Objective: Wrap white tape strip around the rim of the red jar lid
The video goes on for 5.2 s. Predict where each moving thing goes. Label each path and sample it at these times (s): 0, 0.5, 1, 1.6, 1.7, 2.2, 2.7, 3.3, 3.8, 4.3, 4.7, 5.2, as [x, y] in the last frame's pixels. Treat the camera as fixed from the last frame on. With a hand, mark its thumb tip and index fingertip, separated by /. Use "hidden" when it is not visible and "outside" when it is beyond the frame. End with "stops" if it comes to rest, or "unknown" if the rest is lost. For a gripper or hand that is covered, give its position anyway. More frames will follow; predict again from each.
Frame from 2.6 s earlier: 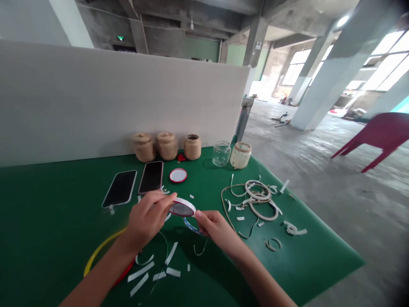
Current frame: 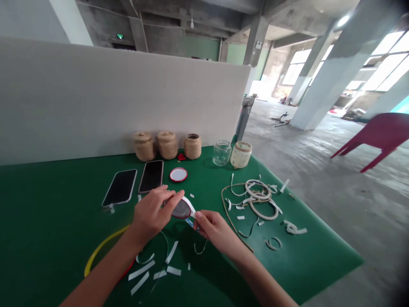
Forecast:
red jar lid: [181, 208] [177, 208] [180, 213] [182, 221] [184, 222] [182, 224] [179, 222] [180, 217] [178, 220] [178, 224] [178, 226] [178, 228]
roll of white tape: [195, 223] [196, 222] [203, 216] [207, 216] [208, 217] [211, 215] [204, 222] [203, 224] [202, 230] [200, 230] [194, 245] [193, 247]
left hand: [174, 196]/[183, 193] [170, 196]/[180, 192] [170, 200]/[180, 196] [174, 210]/[181, 199] [175, 211]/[182, 201] [174, 214]/[182, 205] [173, 217]/[184, 209] [175, 216]/[183, 212] [169, 221]/[180, 219] [169, 231]/[182, 226] [175, 234]/[187, 229] [174, 234]/[182, 231]
right hand: [196, 210]/[195, 230] [198, 207]/[201, 228] [205, 202]/[208, 224] [207, 198]/[208, 215] [208, 197]/[209, 214] [208, 200]/[209, 216] [211, 214]/[211, 220] [209, 214]/[208, 227] [210, 214]/[207, 232] [205, 223]/[201, 234] [209, 234]/[205, 233] [194, 229]/[193, 243]

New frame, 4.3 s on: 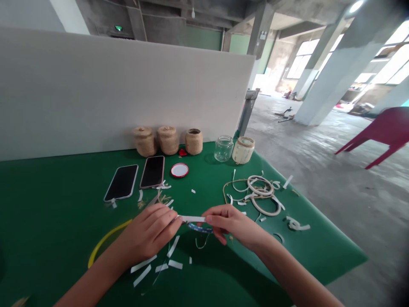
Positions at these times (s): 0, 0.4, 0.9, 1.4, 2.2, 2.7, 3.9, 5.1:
red jar lid: [179, 219] [179, 221] [179, 224] [179, 227] [190, 219] [185, 217] [190, 216] [184, 215]
roll of white tape: [201, 226] [195, 241] [195, 242] [196, 235] [201, 227] [205, 235] [210, 231] [205, 222]
left hand: [171, 226]/[183, 221] [176, 229]/[188, 224] [175, 229]/[183, 227] [177, 231]/[186, 228] [178, 221]/[190, 219] [178, 222]/[192, 216] [184, 222]/[194, 219] [179, 217]/[190, 218]
right hand: [206, 218]/[202, 229] [210, 230]/[207, 229] [195, 224]/[195, 238] [197, 228]/[198, 239] [204, 225]/[203, 233] [200, 217]/[202, 229] [205, 222]/[202, 219] [209, 219]/[204, 204]

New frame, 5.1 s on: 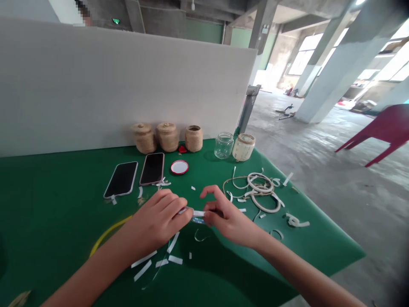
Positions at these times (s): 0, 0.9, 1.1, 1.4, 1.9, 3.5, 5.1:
red jar lid: [183, 211] [183, 217] [183, 217] hidden hidden [171, 246] [168, 228]
roll of white tape: [204, 218] [208, 219] [207, 219] [205, 216] [208, 226] [211, 250] [215, 195]
left hand: [178, 214]/[189, 214] [180, 220]/[190, 218] [181, 220]/[190, 218] [183, 220]/[191, 217] [189, 221]/[194, 221] [152, 257]/[173, 276] [168, 223]/[178, 239]
right hand: [208, 216]/[203, 201] [210, 220]/[202, 203] [209, 221]/[202, 203] [206, 224]/[199, 205] [203, 213]/[202, 217] [211, 256]/[210, 278] [214, 205]/[216, 212]

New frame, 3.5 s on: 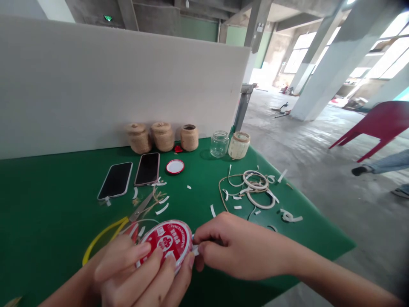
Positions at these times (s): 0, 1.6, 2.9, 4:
red jar lid: [166, 245] [161, 228] [180, 233] [174, 229]
roll of white tape: [203, 247] [211, 193] [202, 202] [202, 202]
left hand: [147, 257]/[167, 275] [162, 222]/[171, 238] [168, 220]/[178, 215] [164, 218]/[171, 213]
right hand: [203, 253]/[203, 275] [210, 203]/[211, 210] [192, 218]/[187, 217] [173, 232]/[164, 220]

